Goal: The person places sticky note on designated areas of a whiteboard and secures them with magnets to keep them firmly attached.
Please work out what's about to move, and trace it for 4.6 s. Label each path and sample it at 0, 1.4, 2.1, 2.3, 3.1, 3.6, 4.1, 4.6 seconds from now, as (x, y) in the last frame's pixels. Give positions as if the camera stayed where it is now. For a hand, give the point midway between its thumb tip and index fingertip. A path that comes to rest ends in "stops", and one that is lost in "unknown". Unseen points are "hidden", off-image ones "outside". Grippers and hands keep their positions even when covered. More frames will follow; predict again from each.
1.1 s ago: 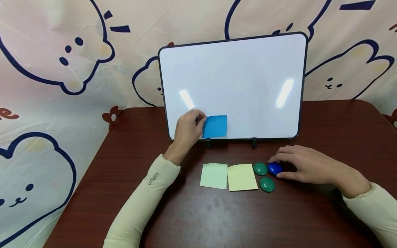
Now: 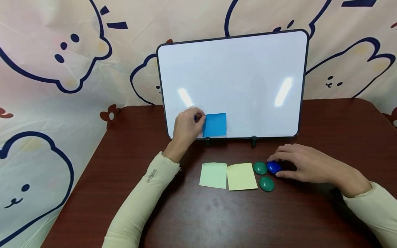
round blue magnet: (274, 167) (259, 141) (249, 134) (246, 135) (236, 128) (230, 123) (223, 120) (218, 119)
right hand: (268, 169) (255, 144) (245, 137) (241, 137) (232, 131) (226, 125) (218, 122) (213, 121)

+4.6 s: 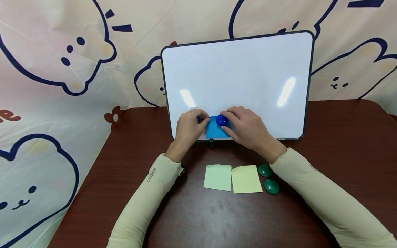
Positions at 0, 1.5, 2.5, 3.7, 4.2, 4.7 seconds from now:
left hand: (205, 118) (205, 118) (205, 140) (208, 170) (206, 168) (205, 169)
right hand: (217, 122) (216, 122) (239, 146) (260, 172) stops

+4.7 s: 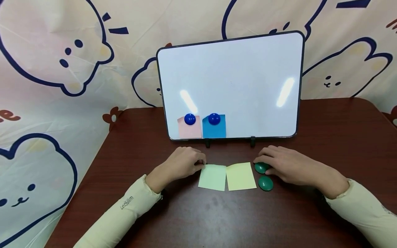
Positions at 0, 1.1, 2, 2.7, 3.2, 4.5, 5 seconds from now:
light green sticky note: (212, 177) (213, 162) (214, 152) (219, 148) (222, 145) (233, 136) (238, 133)
round green magnet: (261, 167) (261, 162) (262, 158) stops
left hand: (200, 167) (199, 152) (199, 143) (204, 138) (207, 134) (218, 127) (222, 123)
right hand: (256, 169) (257, 162) (258, 158) stops

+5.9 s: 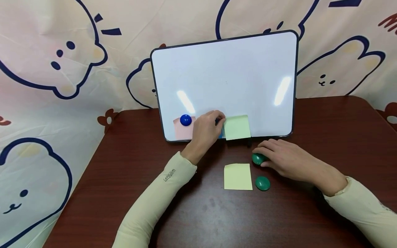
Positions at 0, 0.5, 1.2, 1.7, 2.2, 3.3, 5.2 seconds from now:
round green magnet: (258, 158) (258, 159) (258, 154) (257, 149) (258, 140) (246, 125) (237, 118)
right hand: (254, 160) (253, 162) (253, 156) (252, 151) (254, 142) (243, 127) (232, 120)

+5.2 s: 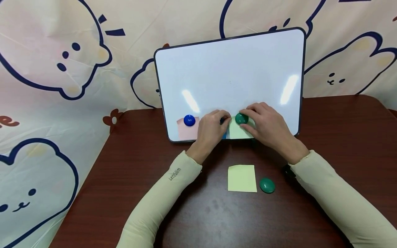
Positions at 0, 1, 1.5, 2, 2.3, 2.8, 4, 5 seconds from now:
right hand: (237, 120) (237, 119) (237, 119) (237, 121) (238, 128) (248, 153) (262, 189) (266, 190)

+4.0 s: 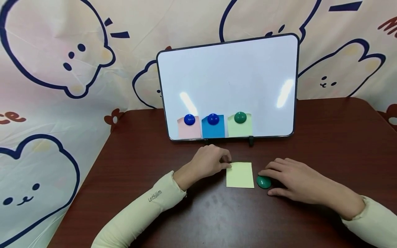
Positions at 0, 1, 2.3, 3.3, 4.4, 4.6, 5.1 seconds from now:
yellow sticky note: (239, 175) (235, 176) (248, 156) (256, 145) (261, 132) (264, 130) (266, 127)
round green magnet: (264, 181) (268, 182) (274, 179) stops
left hand: (227, 165) (225, 162) (234, 145) (243, 134) (247, 124) (250, 123) (252, 119)
right hand: (259, 185) (262, 185) (268, 182) stops

